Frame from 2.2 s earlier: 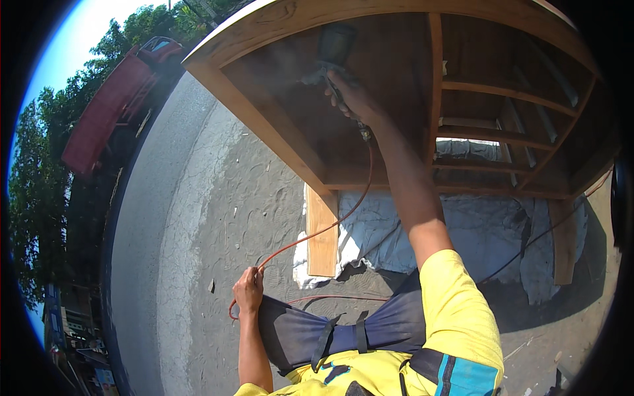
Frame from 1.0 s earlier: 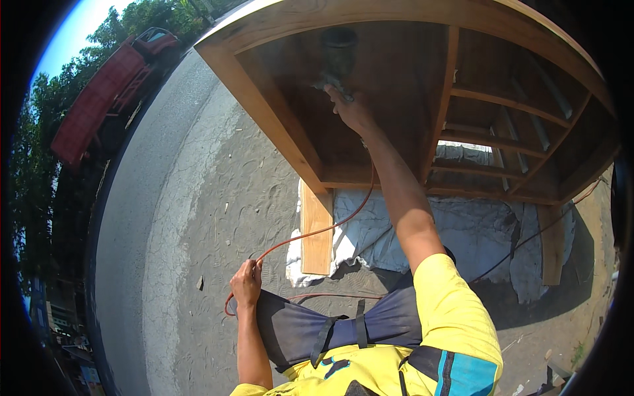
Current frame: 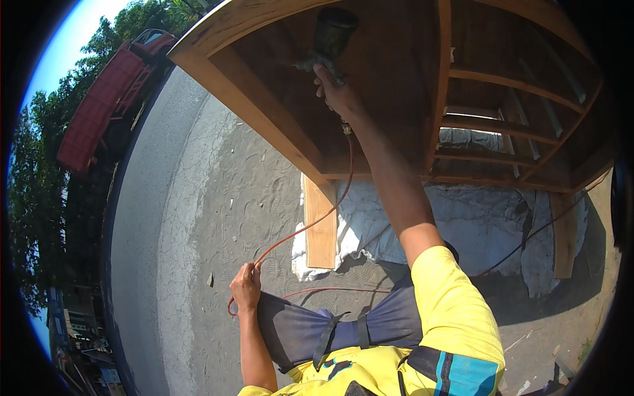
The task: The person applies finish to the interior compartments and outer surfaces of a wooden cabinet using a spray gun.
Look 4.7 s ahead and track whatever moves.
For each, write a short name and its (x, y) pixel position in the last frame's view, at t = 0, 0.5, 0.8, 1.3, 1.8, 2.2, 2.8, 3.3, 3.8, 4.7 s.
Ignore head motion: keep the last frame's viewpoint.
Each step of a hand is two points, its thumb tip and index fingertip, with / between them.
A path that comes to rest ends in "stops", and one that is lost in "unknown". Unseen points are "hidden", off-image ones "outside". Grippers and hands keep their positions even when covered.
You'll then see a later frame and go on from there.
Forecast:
spray gun with paint cup: (326, 51) (320, 29) (322, 44) (317, 33) (341, 57) (328, 31) (341, 76) (328, 33) (325, 49) (364, 110)
red air hose: (317, 221) (296, 214) (303, 227) (305, 220) (326, 227) (315, 215) (334, 233) (316, 213) (324, 226) (316, 250)
left hand: (258, 266)/(252, 269) (249, 275)/(245, 277) (249, 276)/(245, 279) (250, 275)/(245, 278) (253, 270)/(248, 274) (253, 271)/(249, 275) (257, 268)/(251, 272) (259, 267)/(254, 271) (267, 261)/(261, 266) (271, 249)/(266, 252)
right hand: (315, 68)/(318, 86) (309, 26)/(303, 37) (317, 43)/(309, 62) (310, 38)/(307, 59) (335, 69)/(338, 90) (330, 37)/(320, 60) (337, 93)/(344, 111) (314, 49)/(321, 63) (318, 66)/(330, 80) (356, 130)/(362, 134)

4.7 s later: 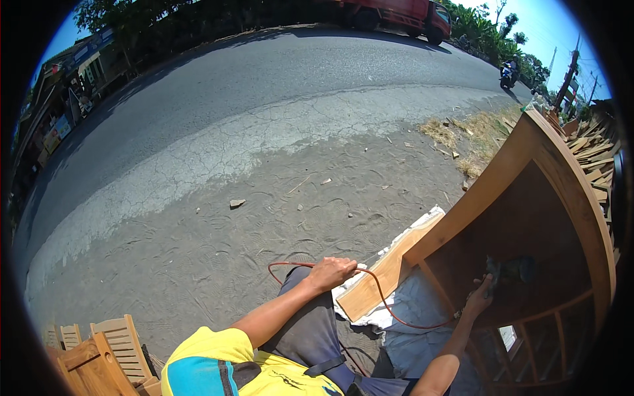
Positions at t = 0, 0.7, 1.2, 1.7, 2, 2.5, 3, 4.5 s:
spray gun with paint cup: (503, 269) (501, 259) (490, 233) (512, 224) (496, 234) (528, 224) (535, 215) outside
red air hose: (391, 313) (396, 306) (390, 302) (400, 289) (395, 300) (408, 289) (411, 282) (386, 365)
left hand: (359, 273)/(349, 269) (347, 276)/(341, 272) (340, 274)/(335, 270) (345, 274)/(339, 270) (343, 276)/(339, 271) (345, 276)/(341, 272) (345, 276)/(340, 272) (379, 290)/(376, 284)
right hand: (490, 274)/(483, 276) (479, 261)/(472, 267) (475, 235)/(467, 249) (496, 226)/(489, 233) (481, 236)/(474, 244) (511, 224)/(504, 230) (516, 215)/(508, 218) (501, 390)/outside

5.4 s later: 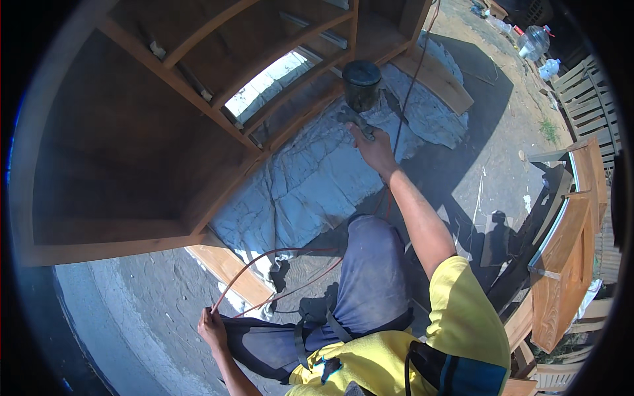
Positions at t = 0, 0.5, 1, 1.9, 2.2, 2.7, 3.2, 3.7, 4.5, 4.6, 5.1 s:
spray gun with paint cup: (360, 101) (386, 50) (281, 96) (389, 51) (346, 85) (409, 31) (310, 69) (351, 21) outside outside outside
red air hose: (277, 250) (283, 251) (282, 261) (288, 247) (280, 270) (286, 256) (282, 264) (282, 252) (320, 214) (318, 214) (313, 203)
right hand: (350, 124)/(355, 131) (368, 78)/(384, 82) (278, 135)/(301, 131) (370, 76)/(383, 82) (333, 126)/(343, 141) (377, 63)/(389, 90) (295, 136)/(320, 140) (320, 77)/(346, 90) outside outside outside

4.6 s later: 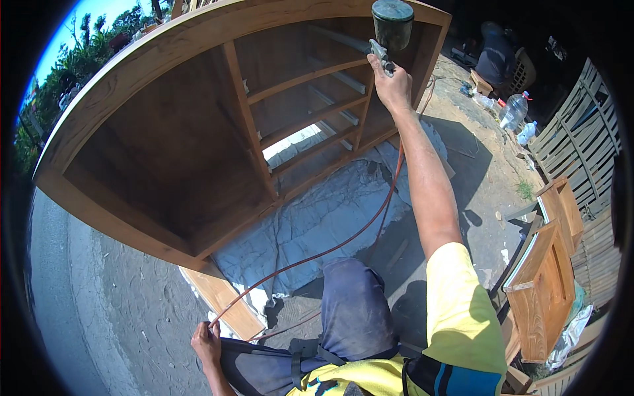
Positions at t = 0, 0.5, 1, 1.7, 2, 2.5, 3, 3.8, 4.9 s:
spray gun with paint cup: (388, 38) (375, 34) (367, 29) (386, 135) (347, 148) (342, 169) (309, 202) (277, 155) (472, 157)
red air hose: (319, 254) (316, 245) (305, 241) (298, 281) (280, 301) (270, 299) (258, 301) (255, 304) (260, 282)
left hand: (215, 325)/(209, 331) (216, 325)/(210, 331) (216, 333)/(210, 337) (211, 335)/(207, 340) (211, 337)/(206, 340) (211, 334)/(205, 338) (209, 332)/(203, 339) (216, 329)/(213, 332) (201, 345)/(202, 346)
right hand: (368, 56)/(378, 71) (355, 54)/(365, 63) (358, 60)/(358, 61) (369, 151)/(375, 156) (340, 171)/(345, 176) (331, 191)/(336, 199) (304, 228)/(309, 231) (269, 197)/(289, 199) (444, 180)/(430, 190)

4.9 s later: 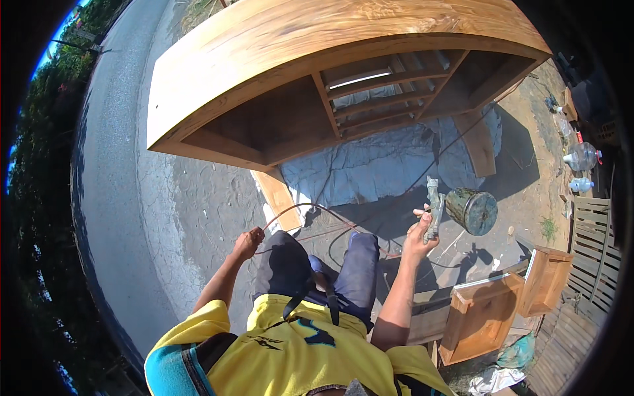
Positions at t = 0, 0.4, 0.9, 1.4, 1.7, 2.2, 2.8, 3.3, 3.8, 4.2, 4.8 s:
spray gun with paint cup: (456, 209) (500, 262) (538, 237) (535, 160) (506, 128) (535, 92) (510, 104) (484, 119) (530, 91) (529, 87) (488, 111)
red air hose: (309, 205) (339, 237) (371, 221) (419, 207) (434, 192) (445, 153) (430, 152) (416, 159) (440, 144) (443, 138) (418, 151)
left hand: (261, 236)/(261, 236) (274, 249)/(276, 247) (270, 277)/(275, 284) (317, 255)/(317, 260) (377, 193)/(369, 195) (391, 161)/(389, 160) (379, 160)/(378, 157) stops
right hand: (425, 213)/(419, 210) (471, 272)/(465, 264) (515, 245)/(504, 238) (520, 164)/(513, 172) (496, 131)/(492, 144) (515, 94)/(515, 99) (493, 105)/(493, 113) (472, 120)/(471, 129) (510, 90)/(513, 99) (511, 86)/(513, 93) (474, 113)/(474, 120)

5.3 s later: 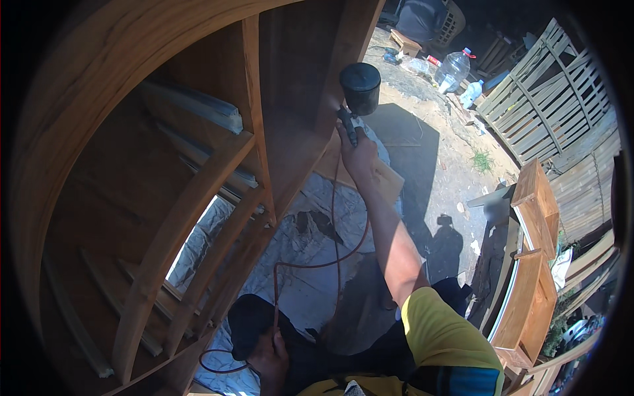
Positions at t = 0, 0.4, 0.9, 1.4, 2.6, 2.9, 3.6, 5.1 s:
spray gun with paint cup: (356, 102) (412, 16) (378, 65) (345, 135) (422, 77) (383, 134) (333, 174) (311, 175)
red air hose: (315, 266) (326, 227) (322, 250) (313, 284) (339, 255) (332, 266) (351, 280) (360, 291)
left hand: (277, 333)/(275, 330) (274, 331)/(273, 326) (275, 331)/(272, 327) (273, 333)/(271, 329) (272, 319)/(270, 316) (295, 321)/(289, 321) (344, 337)/(339, 338) (357, 336)/(351, 340)
right hand: (339, 127)/(350, 141) (379, 40)/(386, 49) (355, 90)/(364, 102) (333, 153)/(342, 164) (403, 98)/(398, 110) (378, 152)/(377, 155) (344, 200)/(340, 199) (320, 200)/(319, 200)

